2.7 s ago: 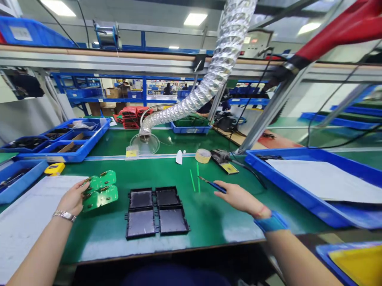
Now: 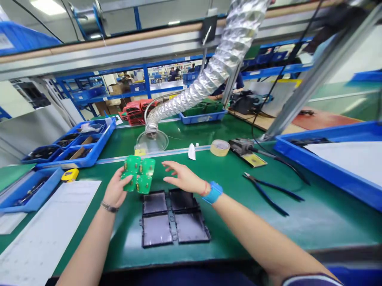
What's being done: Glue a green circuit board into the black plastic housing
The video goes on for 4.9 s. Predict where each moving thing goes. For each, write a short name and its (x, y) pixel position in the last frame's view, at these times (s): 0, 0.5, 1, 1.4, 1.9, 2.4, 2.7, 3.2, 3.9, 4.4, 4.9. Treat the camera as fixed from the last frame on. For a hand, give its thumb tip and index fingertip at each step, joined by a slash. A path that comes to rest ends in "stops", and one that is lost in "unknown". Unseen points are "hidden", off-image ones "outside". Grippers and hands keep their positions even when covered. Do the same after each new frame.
white glue tube: (192, 152) (192, 152) (192, 152) (192, 152) (192, 152) (192, 152) (192, 152) (192, 152) (171, 153) (160, 164) (164, 168)
small green circuit board: (128, 182) (143, 173) (144, 175) (143, 178) (143, 178) (144, 174) (142, 173) (144, 183) (140, 181) stops
small green circuit board: (133, 165) (146, 158) (150, 156) (142, 165) (134, 173) (133, 174) stops
small green circuit board: (144, 184) (153, 175) (155, 177) (155, 178) (155, 178) (153, 174) (151, 173) (153, 177) stops
small green circuit board: (147, 167) (154, 158) (155, 157) (150, 164) (165, 169) (168, 167) stops
left hand: (134, 175)/(129, 166) (146, 165)/(143, 161) (148, 169)/(143, 164) (146, 166)/(144, 163) (133, 171)/(132, 169) (143, 176)/(139, 172) (143, 172)/(141, 169) (145, 177)/(147, 175) (167, 173)/(170, 173) (162, 175)/(163, 183) (166, 180)/(166, 189)
right hand: (165, 180)/(161, 164) (156, 166)/(153, 160) (162, 163)/(158, 158) (153, 167)/(151, 164) (165, 166)/(165, 163) (154, 177)/(154, 170) (153, 171)/(153, 170) (162, 159)/(166, 159) (172, 150)/(167, 156) (158, 174)/(160, 179) (162, 171)/(169, 177)

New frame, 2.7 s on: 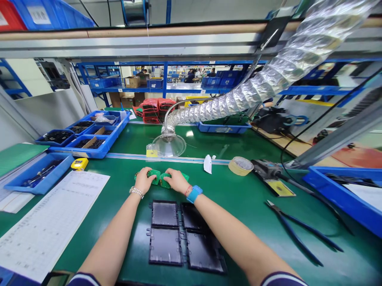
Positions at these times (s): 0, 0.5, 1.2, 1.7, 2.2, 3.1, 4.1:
white glue tube: (208, 164) (208, 164) (191, 163) (181, 176) (185, 181) stops
small green circuit board: (154, 177) (155, 189) stops
small green circuit board: (165, 180) (171, 189) stops
left hand: (154, 175)/(152, 172) (156, 181)/(157, 180) (185, 185)/(187, 185) (184, 190)/(181, 198) (188, 197)/(185, 206) (183, 195)/(183, 206) (181, 195)/(180, 211)
right hand: (164, 177)/(165, 175) (176, 165)/(180, 165) (195, 162)/(185, 165) (182, 190)/(181, 194) (189, 188)/(194, 195) (184, 194)/(183, 197) (183, 192)/(181, 193)

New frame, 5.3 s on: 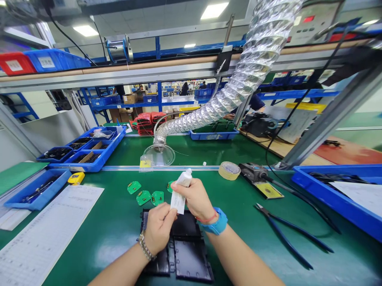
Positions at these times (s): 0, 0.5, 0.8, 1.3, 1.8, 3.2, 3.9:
white glue tube: (181, 191) (170, 203) (182, 195) (219, 176) (212, 177) (179, 197) (179, 216)
small green circuit board: (143, 198) (143, 198) (143, 198) (145, 197) (138, 191) (147, 217) (150, 217)
left hand: (173, 208)/(174, 222) (165, 193)/(165, 188) (172, 186)/(172, 185) (142, 196)/(143, 195) (141, 189)/(137, 190) (153, 211)/(150, 210) (157, 212)/(153, 210)
right hand: (171, 185)/(173, 187) (167, 191)/(163, 198) (175, 196)/(165, 193) (218, 161)/(204, 180) (206, 165)/(197, 183) (164, 193)/(175, 211) (163, 205)/(162, 219)

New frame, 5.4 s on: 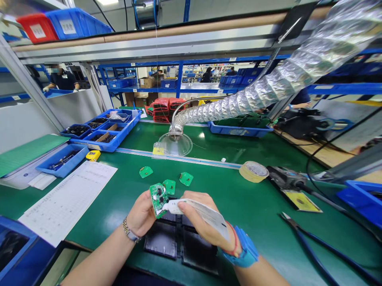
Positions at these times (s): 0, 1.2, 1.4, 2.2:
white glue tube: (198, 214) (200, 221) stops

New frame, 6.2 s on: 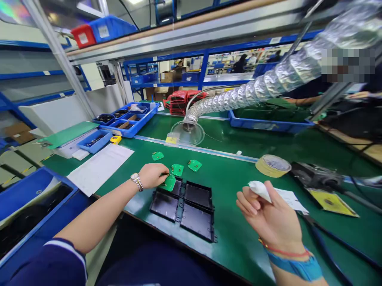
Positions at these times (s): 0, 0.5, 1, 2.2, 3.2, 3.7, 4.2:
white glue tube: (276, 196) (260, 189) (253, 187) (249, 186) stops
left hand: (165, 177)/(168, 177) (171, 177)/(170, 181) (172, 179)/(170, 181) (172, 196)/(174, 189) (170, 194)/(174, 189) (169, 193)/(175, 188) (170, 196)/(174, 189)
right hand: (262, 179)/(261, 202) (249, 178)/(249, 197) (243, 178)/(243, 196) (241, 178)/(239, 194) stops

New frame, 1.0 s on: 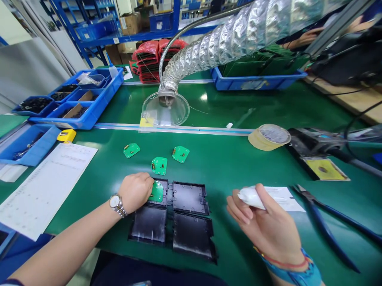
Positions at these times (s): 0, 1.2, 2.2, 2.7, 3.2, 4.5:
white glue tube: (270, 199) (261, 193) stops
left hand: (152, 183)/(150, 185) (153, 213)/(156, 199) (152, 210)/(157, 199) (150, 210)/(156, 198) (152, 216)/(156, 202) (153, 208)/(160, 199)
right hand: (253, 183)/(254, 212) (246, 179)/(246, 206) (245, 179)/(247, 205) (244, 178)/(245, 203) (244, 178)/(245, 202) (245, 178)/(245, 206)

